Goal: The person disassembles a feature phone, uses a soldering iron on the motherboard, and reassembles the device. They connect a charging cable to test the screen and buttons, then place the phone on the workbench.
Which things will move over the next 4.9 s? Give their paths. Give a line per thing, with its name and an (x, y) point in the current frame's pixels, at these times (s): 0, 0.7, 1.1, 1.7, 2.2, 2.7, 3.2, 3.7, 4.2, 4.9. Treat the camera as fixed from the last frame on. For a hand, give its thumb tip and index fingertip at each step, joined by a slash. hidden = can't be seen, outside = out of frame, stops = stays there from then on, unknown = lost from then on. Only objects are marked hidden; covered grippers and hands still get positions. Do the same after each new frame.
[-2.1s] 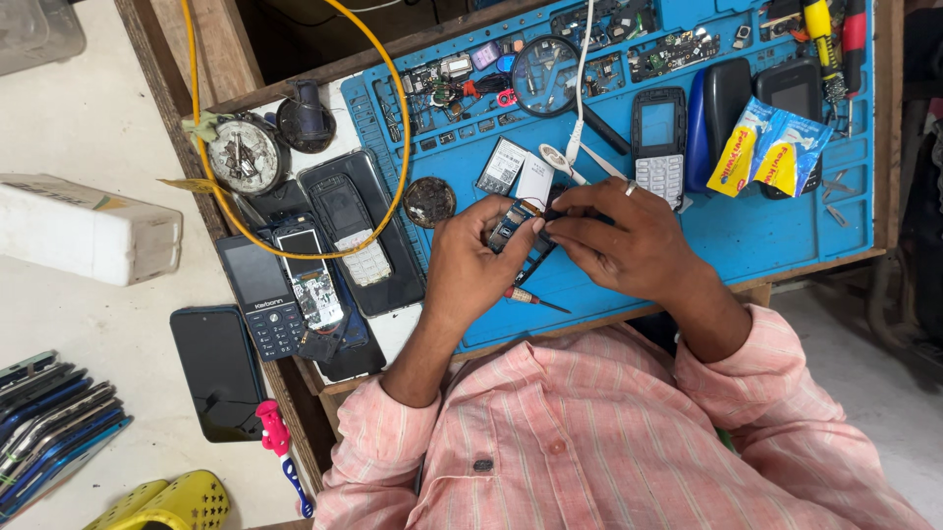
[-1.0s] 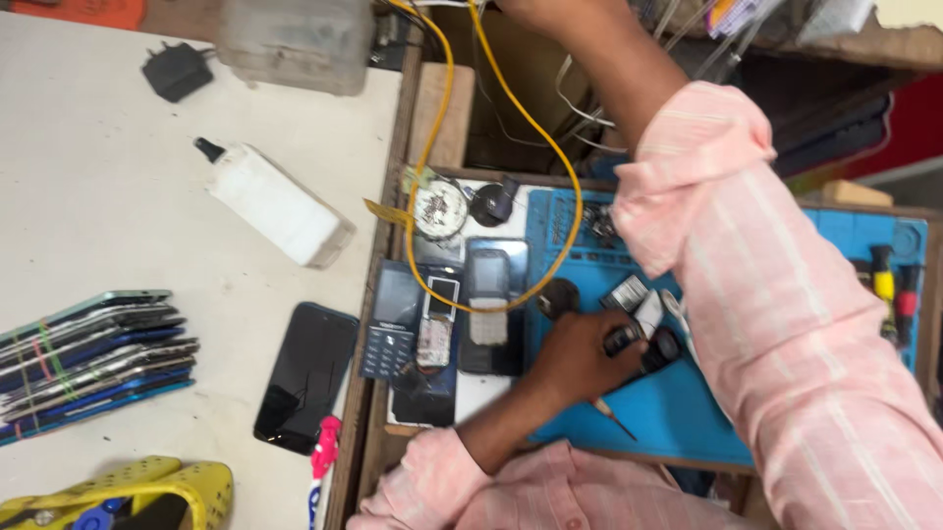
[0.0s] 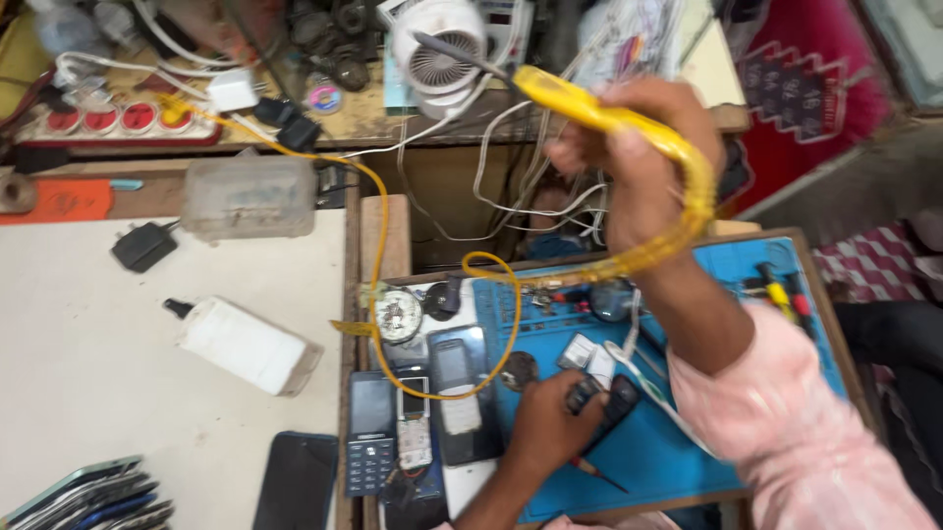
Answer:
yellow soldering iron: (567, 100) (800, 458) outside outside (803, 471) (774, 478) (726, 475) (724, 472) (732, 471) (722, 474)
phone motherboard with attached screen: (586, 389) (595, 388) (601, 396) (594, 392) (604, 395) (604, 401) (607, 409) stops
left hand: (603, 400)/(591, 399) (617, 398)/(606, 388) (625, 402)/(611, 385) (619, 397)/(599, 372) (621, 400)/(605, 385) (622, 409)/(607, 388) (623, 416)/(609, 393) stops
right hand: (629, 133)/(613, 117) (852, 469)/(811, 445) outside outside (857, 491)/(810, 462) (773, 492)/(777, 467) (723, 478)/(730, 462) (722, 475)/(731, 461) (741, 472)/(744, 465) (724, 475)/(729, 466)

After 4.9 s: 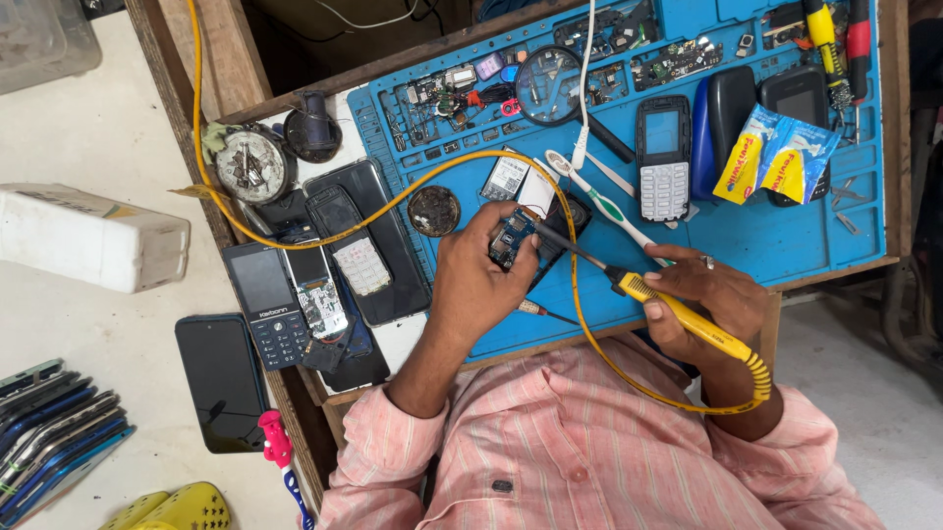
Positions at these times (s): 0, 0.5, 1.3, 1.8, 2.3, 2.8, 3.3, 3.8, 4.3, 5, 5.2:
yellow soldering iron: (645, 291) (647, 289) (646, 287) (651, 285) (644, 287) (646, 288) (647, 288) (648, 286) (683, 294) (642, 279) (640, 281)
right hand: (646, 295)/(657, 280) (650, 294)/(663, 276) (650, 288)/(664, 275) (658, 288)/(669, 276) (648, 288)/(660, 277) (650, 290)/(661, 278) (651, 291)/(663, 279) (653, 290)/(667, 280) (700, 306)/(696, 276) (644, 283)/(654, 265) (644, 283)/(651, 267)

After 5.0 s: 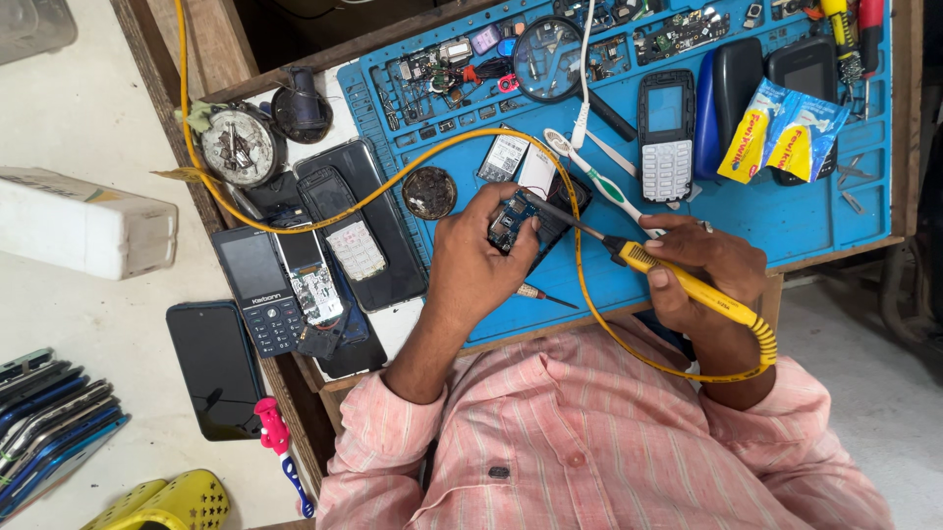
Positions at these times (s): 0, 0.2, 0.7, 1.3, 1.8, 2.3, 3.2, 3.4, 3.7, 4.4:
yellow soldering iron: (645, 261) (643, 262) (649, 262) (645, 260) (651, 258) (653, 261) (654, 264) (654, 263) (654, 263) (695, 258)
right hand: (648, 264)/(658, 246) (647, 265)/(655, 247) (656, 268)/(663, 249) (651, 263)/(658, 245) (663, 263)/(665, 245) (666, 265)/(665, 248) (659, 267)/(674, 255) (659, 267)/(675, 257) (660, 267)/(676, 257) (718, 270)/(716, 242)

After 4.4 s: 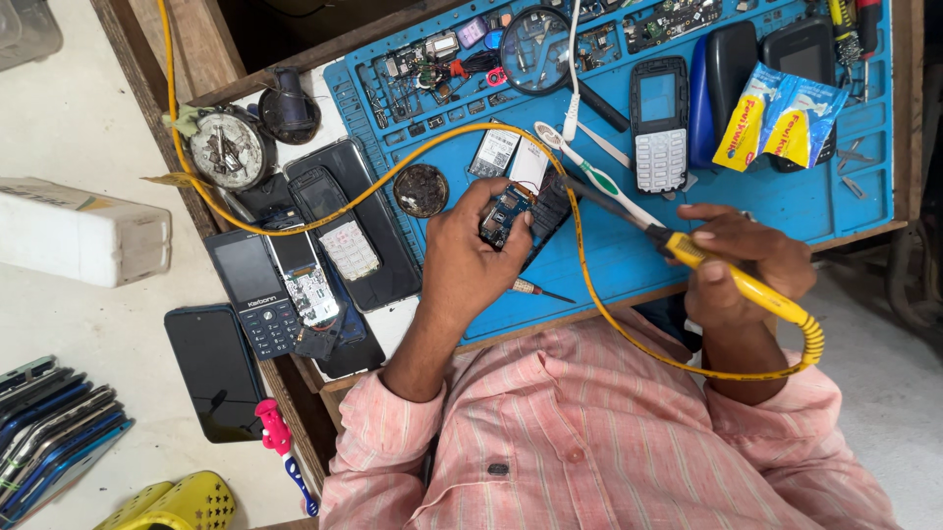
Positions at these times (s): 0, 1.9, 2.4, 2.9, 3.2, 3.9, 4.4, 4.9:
yellow soldering iron: (690, 253) hidden hidden outside outside hidden hidden hidden
phone motherboard with attached screen: (507, 211) (525, 190) (516, 188) (499, 207) (473, 200) (492, 190) (497, 190) (501, 200)
left hand: (525, 217)/(512, 187) (535, 215)/(520, 176) (523, 221)/(514, 179) (506, 229)/(494, 185) (487, 220)/(483, 188) (504, 192)/(508, 152) (508, 190)/(507, 156) (515, 201)/(517, 161)

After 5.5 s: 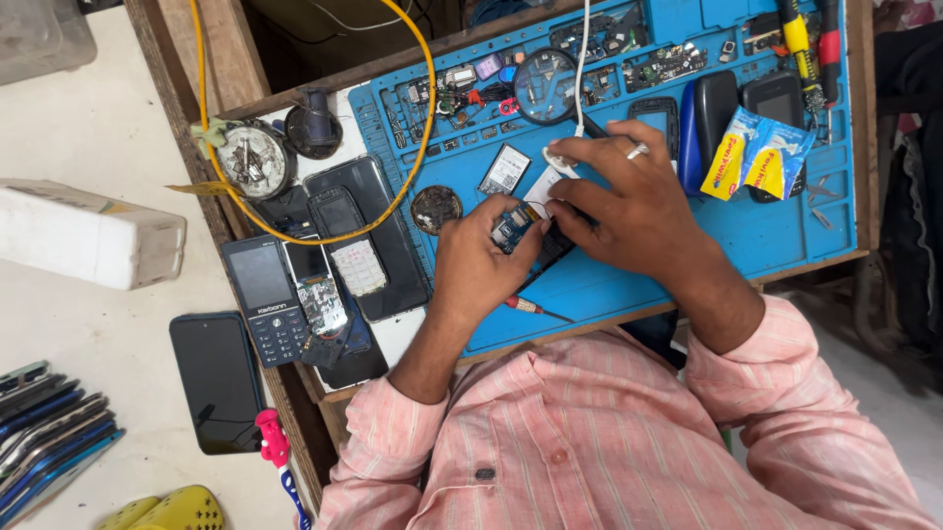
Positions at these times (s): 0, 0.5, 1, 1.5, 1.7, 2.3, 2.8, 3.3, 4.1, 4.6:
left hand: (544, 223)/(530, 213) (526, 214)/(525, 223) (502, 202)/(517, 224) (506, 205)/(521, 224) (509, 206)/(522, 225) (513, 207)/(529, 224) (516, 210)/(530, 230) (522, 213)/(527, 236) (524, 220)/(536, 226) (528, 224)/(538, 226)
right hand: (551, 208)/(560, 195) (572, 214)/(581, 200) (568, 229)/(568, 215) (556, 240)/(533, 220) (552, 238)/(529, 220) (546, 240)/(537, 224) (541, 239)/(540, 219) (547, 238)/(554, 230) (541, 226)/(544, 215) (540, 229)/(548, 206)

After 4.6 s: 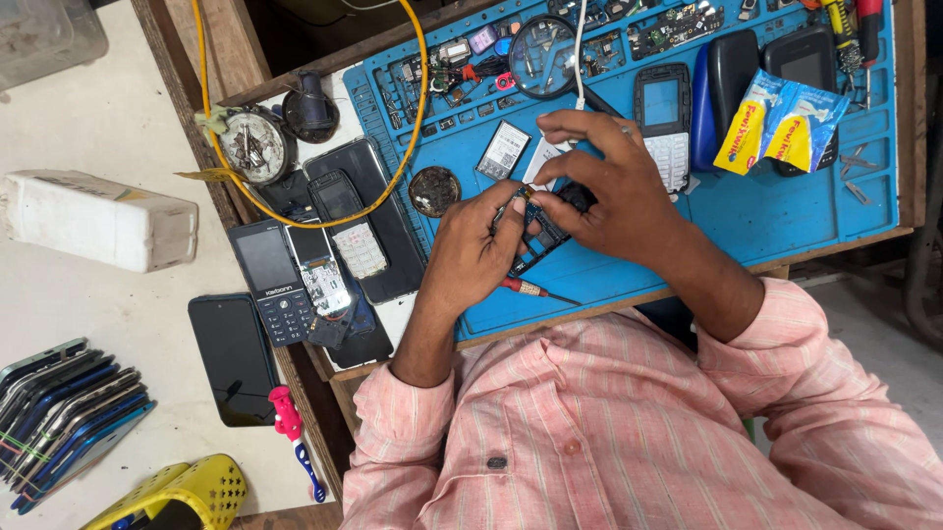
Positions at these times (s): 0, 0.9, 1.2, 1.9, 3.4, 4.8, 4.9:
phone motherboard with attached screen: (528, 203) (532, 211) (532, 224) (530, 232) (510, 226) (528, 209) (531, 208)
black phone housing frame: (550, 227) (550, 227) (550, 227) (550, 227) (509, 234) (531, 221) (533, 220)
left hand: (523, 200)/(536, 202) (525, 229)/(527, 206) (526, 256)/(512, 212) (518, 267)/(493, 218) (501, 261)/(474, 202) (498, 234)/(483, 203) (502, 236)/(488, 202)
right hand: (537, 205)/(544, 180) (562, 180)/(553, 163) (575, 201)/(577, 197) (559, 253)/(547, 221) (528, 244)/(514, 203) (575, 224)/(563, 137) (582, 225)/(566, 139)

